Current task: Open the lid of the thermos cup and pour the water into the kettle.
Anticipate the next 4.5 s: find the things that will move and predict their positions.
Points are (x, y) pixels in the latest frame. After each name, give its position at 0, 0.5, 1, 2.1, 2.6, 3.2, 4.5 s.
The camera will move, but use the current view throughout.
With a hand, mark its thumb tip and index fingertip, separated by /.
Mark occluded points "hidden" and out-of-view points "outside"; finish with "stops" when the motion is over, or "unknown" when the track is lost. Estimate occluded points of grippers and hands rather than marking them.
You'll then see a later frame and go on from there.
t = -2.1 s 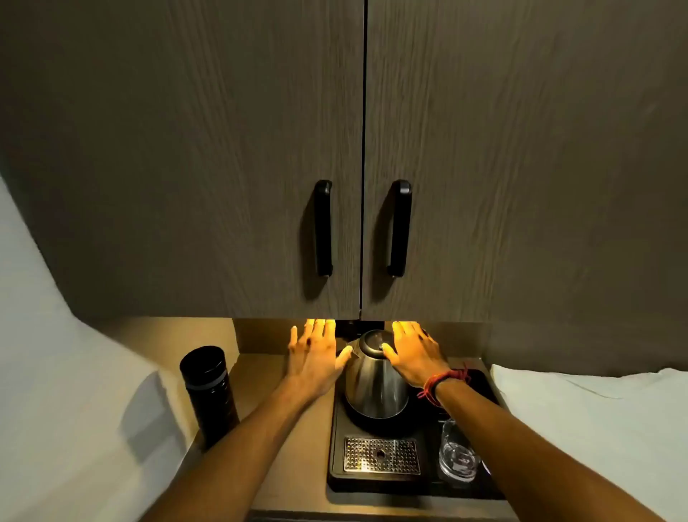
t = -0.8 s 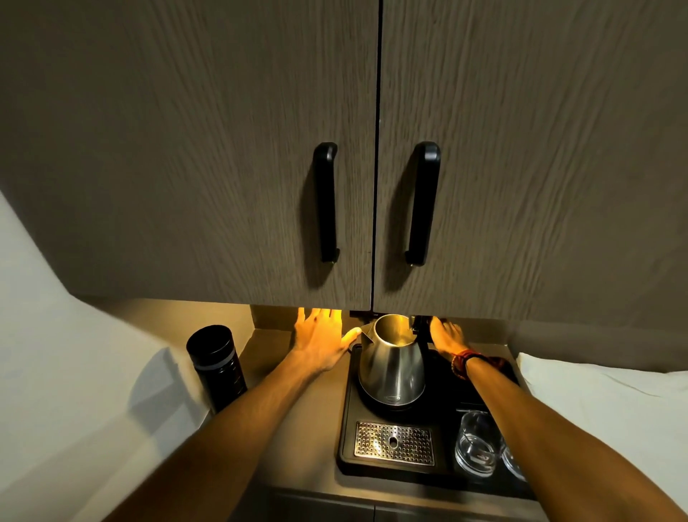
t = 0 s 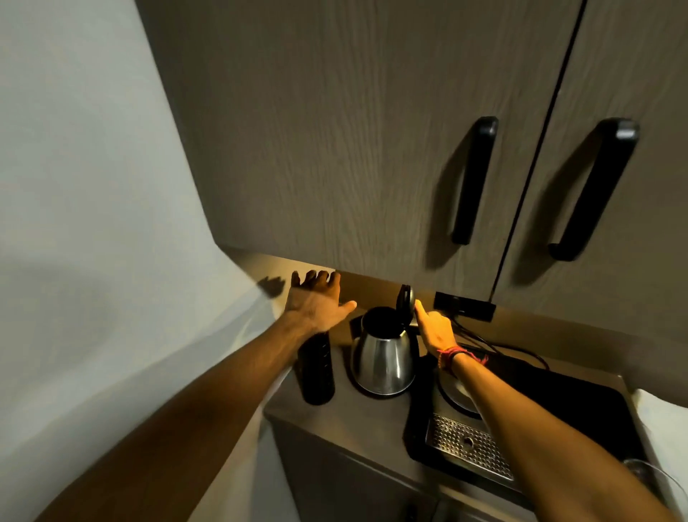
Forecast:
stainless steel electric kettle: (410, 362) (370, 361) stops
tall black thermos cup: (315, 362) (315, 362) (315, 362) (315, 362) (310, 354) (323, 350) (319, 340)
round black thermos lid: (311, 306) (312, 304) (312, 302) (364, 423) stops
left hand: (349, 306)/(331, 273) (327, 318)/(310, 286) (331, 303)/(305, 283) (361, 348)/(341, 333) (333, 353)/(308, 327) (344, 359)/(323, 330) (336, 359)/(321, 324)

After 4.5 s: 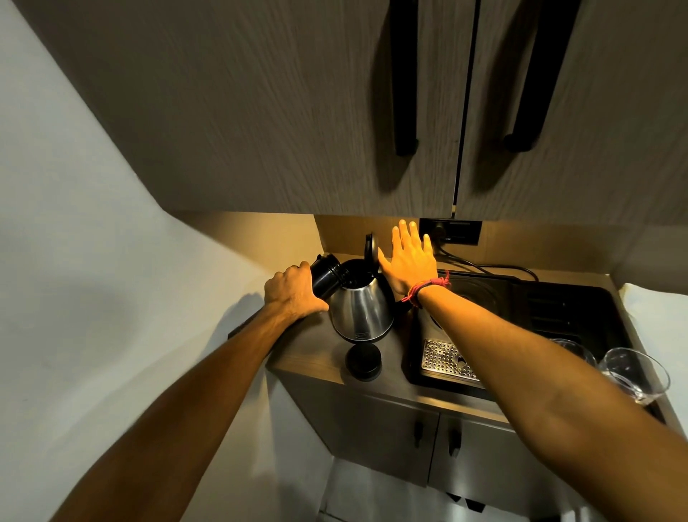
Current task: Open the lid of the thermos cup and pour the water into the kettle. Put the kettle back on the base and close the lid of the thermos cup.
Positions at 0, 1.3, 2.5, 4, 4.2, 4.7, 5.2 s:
tall black thermos cup: (301, 291) (293, 309) (291, 308) (296, 311) (294, 310) (292, 301) (292, 301)
round black thermos lid: (363, 361) (363, 361) (363, 361) (274, 264) stops
left hand: (324, 307)/(304, 275) (315, 303)/(285, 281) (343, 321)/(332, 278) (297, 314)/(271, 294) (294, 310)/(266, 307) (364, 297)/(345, 266) (384, 291)/(351, 251)
right hand: (378, 248)/(400, 228) (350, 266)/(365, 247) (360, 322)/(361, 304) (262, 286)/(264, 251) (259, 285)/(265, 243) (372, 279)/(378, 252) (396, 266)/(395, 257)

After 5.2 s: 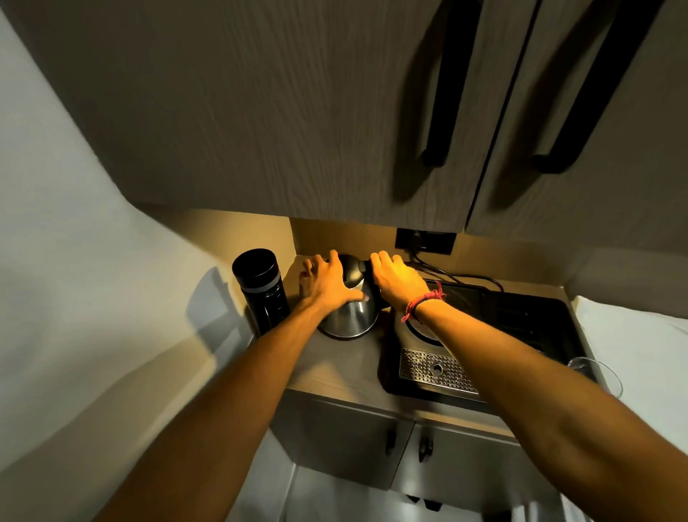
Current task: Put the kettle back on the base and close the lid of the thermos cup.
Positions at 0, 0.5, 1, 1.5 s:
stainless steel electric kettle: (350, 303) (424, 289) (451, 304) (453, 303)
left hand: (366, 299)/(331, 257) (451, 282)/(412, 240) (484, 296)/(445, 251) (483, 294)/(438, 247)
right hand: (379, 275)/(377, 265) (474, 270)/(468, 256) (507, 287)/(498, 272) (507, 281)/(519, 254)

